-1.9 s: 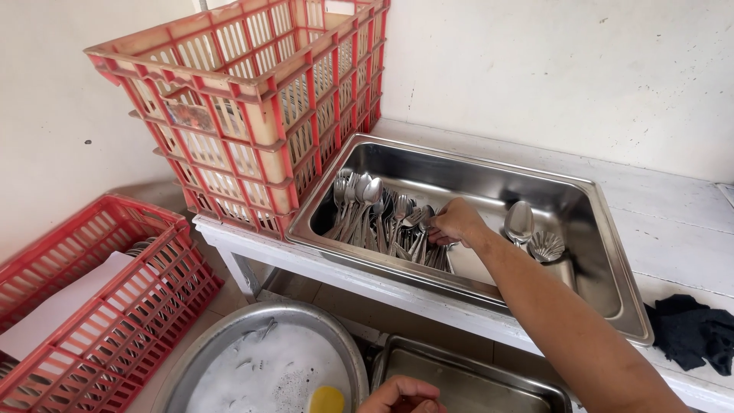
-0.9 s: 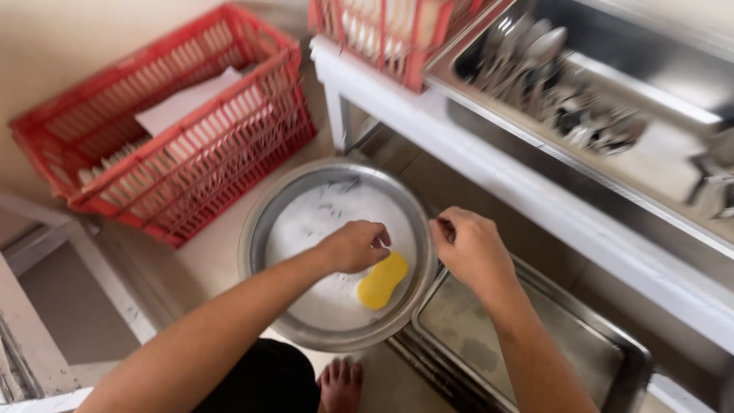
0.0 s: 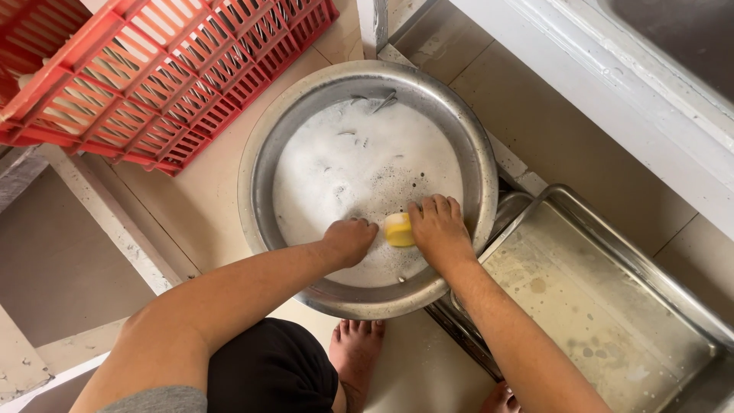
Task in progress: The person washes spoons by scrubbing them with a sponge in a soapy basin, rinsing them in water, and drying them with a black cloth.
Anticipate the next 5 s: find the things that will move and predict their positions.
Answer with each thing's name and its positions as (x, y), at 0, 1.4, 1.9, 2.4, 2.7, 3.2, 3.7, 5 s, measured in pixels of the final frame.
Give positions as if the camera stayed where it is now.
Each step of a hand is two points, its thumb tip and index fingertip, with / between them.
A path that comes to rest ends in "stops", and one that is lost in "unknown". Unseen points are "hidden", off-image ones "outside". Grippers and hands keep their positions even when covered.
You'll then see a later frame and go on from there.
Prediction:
yellow sponge: (400, 231) (423, 228) (396, 248) (382, 255) (374, 239) (373, 240) (378, 224) (419, 202)
metal spoon: hidden (359, 220) (355, 247) (352, 245) (350, 258) (360, 256) (364, 262) (385, 264)
left hand: (362, 248)/(367, 235) (346, 231)/(341, 226) (334, 266)/(338, 250) (336, 270)/(342, 253) (341, 278)/(349, 257) (347, 273)/(350, 257) (349, 282)/(357, 271) (371, 293)/(377, 303)
right hand: (423, 229)/(415, 210) (427, 220)/(439, 213) (423, 259)/(403, 223) (400, 269)/(384, 238) (390, 230)/(378, 229) (390, 228)/(370, 225) (380, 230)/(381, 213) (421, 212)/(427, 190)

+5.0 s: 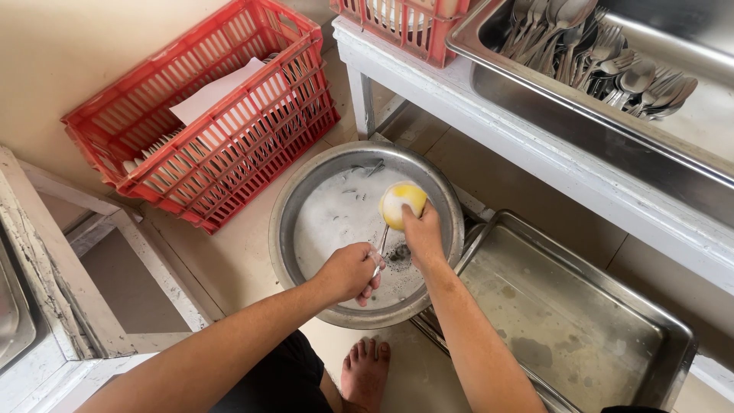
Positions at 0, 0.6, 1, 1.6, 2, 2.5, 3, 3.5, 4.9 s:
yellow sponge: (403, 204) (403, 203) (396, 204) (387, 220) (381, 231) (386, 204) (373, 199) (386, 192) (388, 192)
metal spoon: (384, 237) (386, 235) (384, 236) (378, 212) (370, 198) (371, 210) (363, 200) (369, 214) (368, 206)
left hand: (376, 255)/(381, 268) (378, 254)/(381, 259) (376, 252)/(382, 261) (371, 199)/(370, 194) (366, 200)/(369, 197) (367, 220)/(374, 222) (357, 221)/(366, 224) (362, 221)/(374, 225) (362, 218)/(370, 217)
right hand: (404, 207)/(407, 199) (405, 203)/(414, 195) (404, 204)/(400, 203) (391, 233)/(387, 210) (378, 244)/(376, 218) (394, 207)/(392, 191) (379, 205)/(379, 193) (388, 201)/(392, 186) (393, 189)/(390, 181)

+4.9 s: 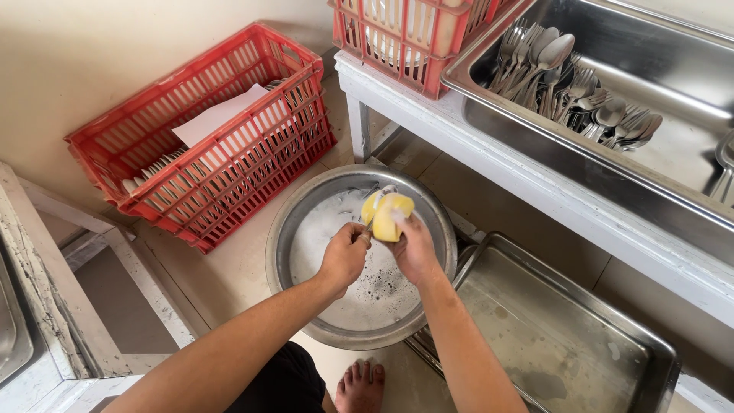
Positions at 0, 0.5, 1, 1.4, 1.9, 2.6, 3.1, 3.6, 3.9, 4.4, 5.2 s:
yellow sponge: (388, 213) (419, 200) (396, 212) (383, 220) (418, 195) (384, 226) (379, 241) (387, 218) (411, 196) (397, 208) (410, 199)
metal spoon: (369, 226) (381, 225) (374, 231) (374, 223) (383, 240) (378, 242) (368, 212) (371, 220) (370, 228) (374, 223) (378, 224)
left hand: (364, 238)/(370, 236) (370, 240)/(377, 241) (363, 239)/(378, 253) (365, 241)/(379, 252) (370, 258)/(386, 260) (369, 215)/(363, 208) (362, 220)/(364, 214) (368, 231)/(372, 231) (364, 235)/(374, 239) (366, 231)/(369, 230) (369, 231)/(377, 234)
right hand: (393, 210)/(389, 203) (433, 194)/(416, 198) (392, 217)/(402, 197) (389, 224)/(392, 207) (424, 199)/(426, 196) (380, 242)/(382, 212) (376, 259)/(377, 229) (391, 223)/(391, 205) (414, 203)/(417, 192) (400, 208)/(407, 199) (419, 194)/(409, 195)

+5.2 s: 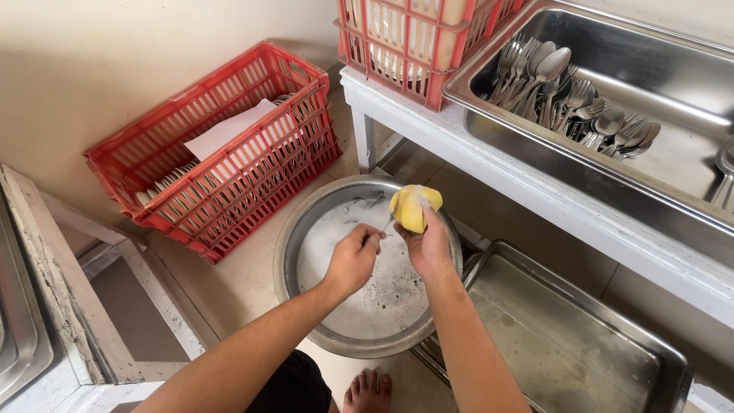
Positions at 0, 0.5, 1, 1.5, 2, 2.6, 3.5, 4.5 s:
yellow sponge: (414, 205) (398, 213) (391, 220) (389, 222) (403, 215) (420, 206) (397, 217) (383, 239)
left hand: (375, 237)/(382, 240) (372, 240)/(375, 239) (371, 241)/(373, 239) (370, 243)/(373, 242) (370, 235)/(377, 231) (376, 234)/(388, 239) (373, 238)/(383, 241) (370, 216)/(366, 214)
right hand: (423, 200)/(413, 202) (394, 223)/(412, 200) (392, 228)/(402, 206) (392, 230)/(396, 210) (407, 209)/(403, 202) (433, 197)/(419, 198) (401, 217)/(406, 206) (381, 250)/(382, 222)

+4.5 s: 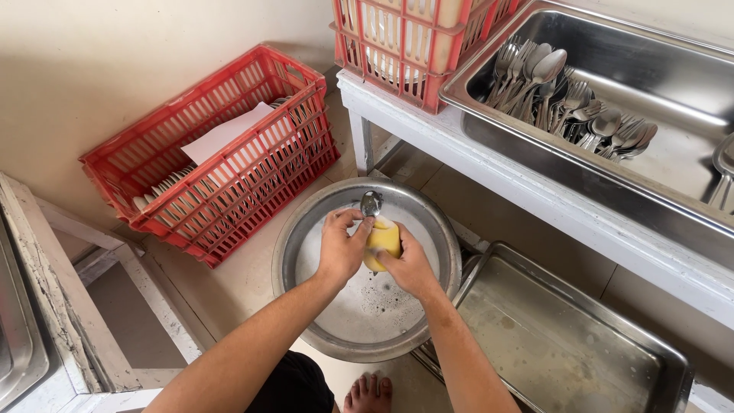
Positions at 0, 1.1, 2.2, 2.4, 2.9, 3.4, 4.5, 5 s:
yellow sponge: (382, 243) (394, 203) (391, 215) (407, 202) (398, 215) (402, 217) (416, 205) (391, 231)
metal spoon: (373, 226) (375, 226) (373, 224) (378, 228) (378, 225) (384, 229) (399, 236) (381, 228)
left hand: (369, 221)/(365, 218) (369, 238)/(380, 243) (368, 234)/(375, 230) (371, 236)/(378, 236) (371, 235)/(387, 246) (377, 240)/(392, 252) (390, 251)/(400, 262) (370, 218)/(365, 213)
right hand: (380, 254)/(381, 226) (393, 212)/(407, 192) (390, 211)/(396, 202) (411, 199)/(410, 197) (399, 215)/(403, 202) (404, 219)/(408, 202) (419, 206)/(422, 197) (388, 241)/(388, 214)

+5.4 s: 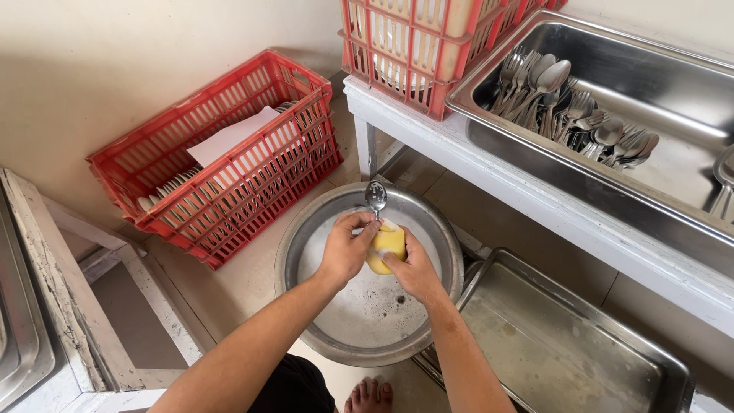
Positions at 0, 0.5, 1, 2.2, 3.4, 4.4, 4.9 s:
yellow sponge: (387, 247) (405, 235) (418, 207) (404, 295) stops
metal spoon: (378, 218) (383, 222) (380, 233) (470, 252) (560, 340) (573, 333) (551, 341)
left hand: (376, 223)/(375, 221) (378, 229)/(384, 228) (375, 242)/(378, 242) (453, 259)/(461, 256) (561, 355)/(552, 350) (564, 344)/(558, 343) (560, 358)/(545, 350)
right hand: (386, 257)/(383, 230) (404, 237)/(403, 219) (413, 211)/(432, 197) (489, 259)/(478, 245) (569, 335)/(566, 333) (569, 330)/(566, 324) (557, 329)/(553, 332)

